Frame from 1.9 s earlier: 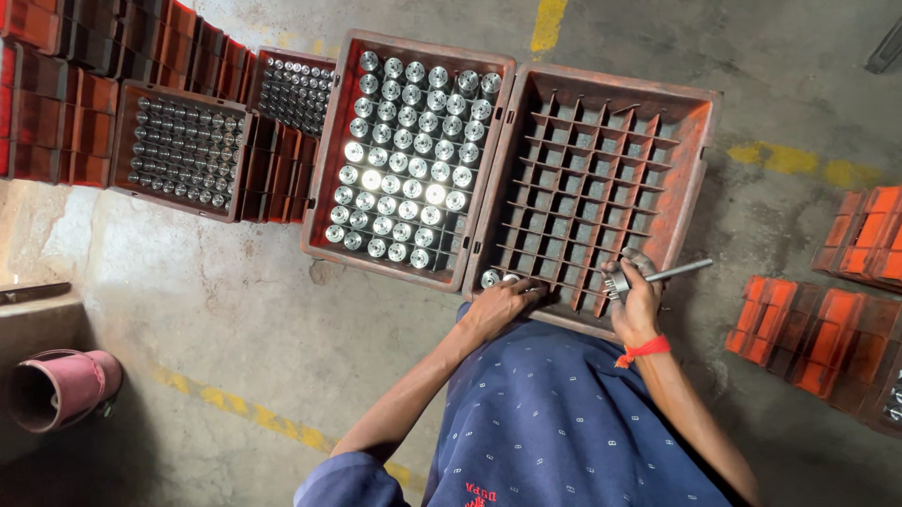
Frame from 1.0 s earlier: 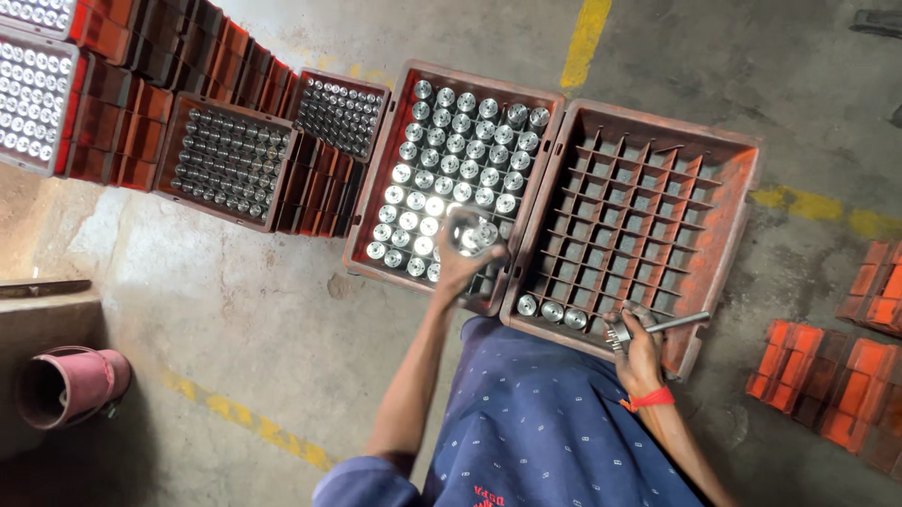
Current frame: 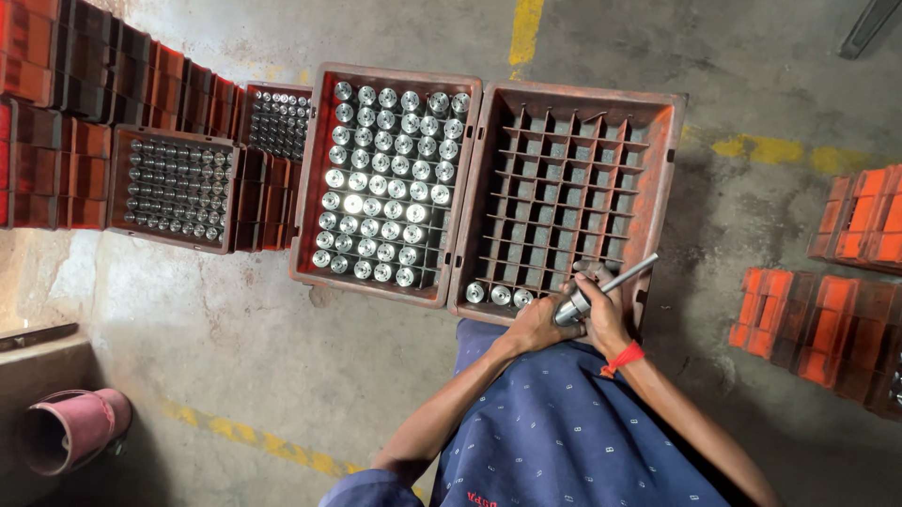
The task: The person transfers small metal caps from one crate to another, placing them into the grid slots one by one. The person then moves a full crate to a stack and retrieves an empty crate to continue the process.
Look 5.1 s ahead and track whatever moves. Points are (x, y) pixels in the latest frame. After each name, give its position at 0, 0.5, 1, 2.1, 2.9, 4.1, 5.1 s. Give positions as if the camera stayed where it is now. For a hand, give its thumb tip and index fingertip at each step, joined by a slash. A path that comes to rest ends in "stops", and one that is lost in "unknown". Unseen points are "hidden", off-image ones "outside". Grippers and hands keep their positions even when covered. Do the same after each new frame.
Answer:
metal gear-headed shaft tool: (609, 284) (640, 289) (620, 288) (610, 277) (638, 300) (606, 287) (653, 316)
small metal cap: (440, 194) (440, 194) (440, 194) (565, 308) (580, 307) stops
small metal cap: (444, 170) (444, 170) (444, 170) (444, 170) (444, 170) (565, 315) hidden
left hand: (582, 333)/(574, 304) (527, 322)/(542, 309) (464, 196)/(449, 171) (582, 327)/(572, 300) (455, 195)/(441, 168) (579, 335)/(571, 312) (465, 160)/(445, 133)
right hand: (579, 277)/(577, 270) (616, 272)/(618, 265) (595, 271)/(596, 264) (581, 269)/(582, 261) (612, 281)/(612, 275) (572, 281)/(568, 273) (629, 296)/(629, 289)

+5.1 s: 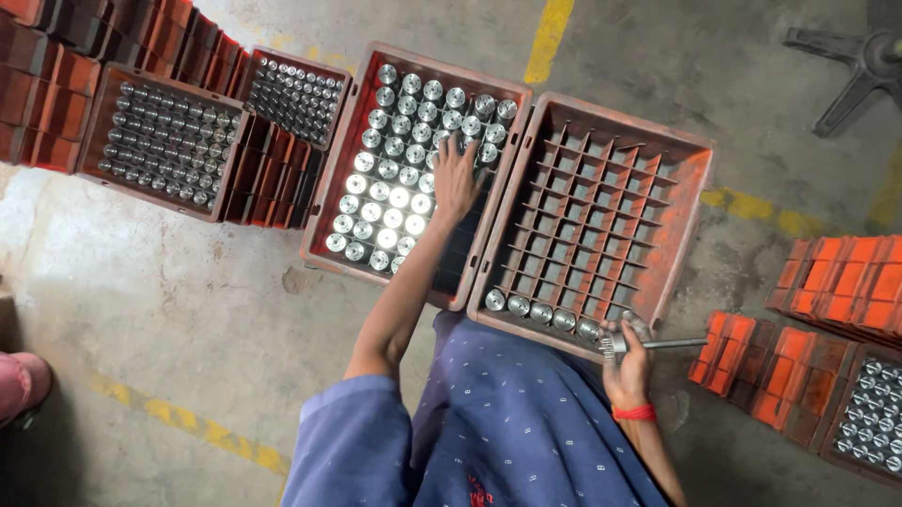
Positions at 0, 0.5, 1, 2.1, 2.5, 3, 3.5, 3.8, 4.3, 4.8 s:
metal gear-headed shaft tool: (647, 345) (629, 337) (604, 293) (630, 330) (626, 351) (610, 305) (596, 294) (651, 300) (632, 343) (633, 366)
small metal cap: (488, 152) (470, 180) (549, 319) (503, 276) stops
small metal cap: (496, 134) (496, 134) (496, 134) (496, 134) (501, 128) (531, 285) (553, 325) (524, 299) (525, 283) (525, 283)
left hand: (490, 166)/(476, 137) (496, 199)/(477, 172) (560, 333)/(555, 307) (487, 177)/(485, 150) (504, 142)/(495, 117) (545, 296)/(534, 288) (567, 344)/(556, 319) (521, 321)/(516, 285) (492, 222)/(494, 204) (521, 120)/(509, 93)
right hand: (626, 323)/(626, 316) (605, 317)/(605, 309) (573, 279)/(574, 272) (609, 305)/(609, 299) (608, 329)/(609, 321) (583, 286)/(582, 279) (564, 289)/(562, 282) (628, 279)/(630, 272) (611, 318)/(611, 313) (615, 341)/(617, 333)

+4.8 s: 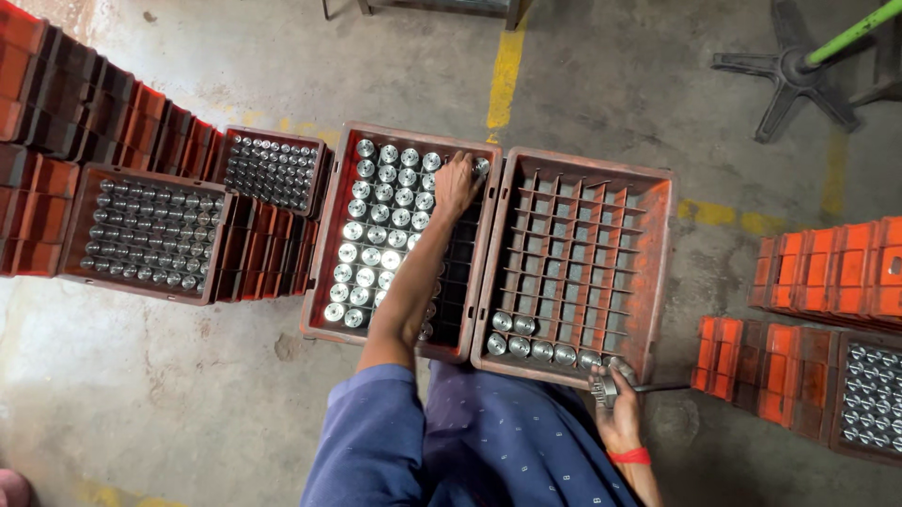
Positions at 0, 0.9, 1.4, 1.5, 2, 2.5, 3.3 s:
metal gear-headed shaft tool: (634, 389) (590, 333) (641, 329) (638, 336) (604, 344) (585, 341) (634, 336)
small metal cap: (479, 168) (550, 364) (535, 337) (536, 332) stops
small metal cap: (421, 310) (421, 310) (421, 310) (421, 310) (422, 310) (430, 309) (573, 365)
left hand: (490, 171)/(476, 149) (563, 380)/(551, 364) (529, 362)/(540, 328) (523, 366)/(537, 336) (430, 326)/(417, 302) (462, 311)/(455, 302) (576, 381)/(560, 348)
right hand: (613, 366)/(613, 358) (555, 326)/(552, 318) (616, 313)/(616, 304) (612, 319)/(613, 312) (579, 331)/(579, 325) (558, 331)/(554, 324) (608, 322)/(607, 314)

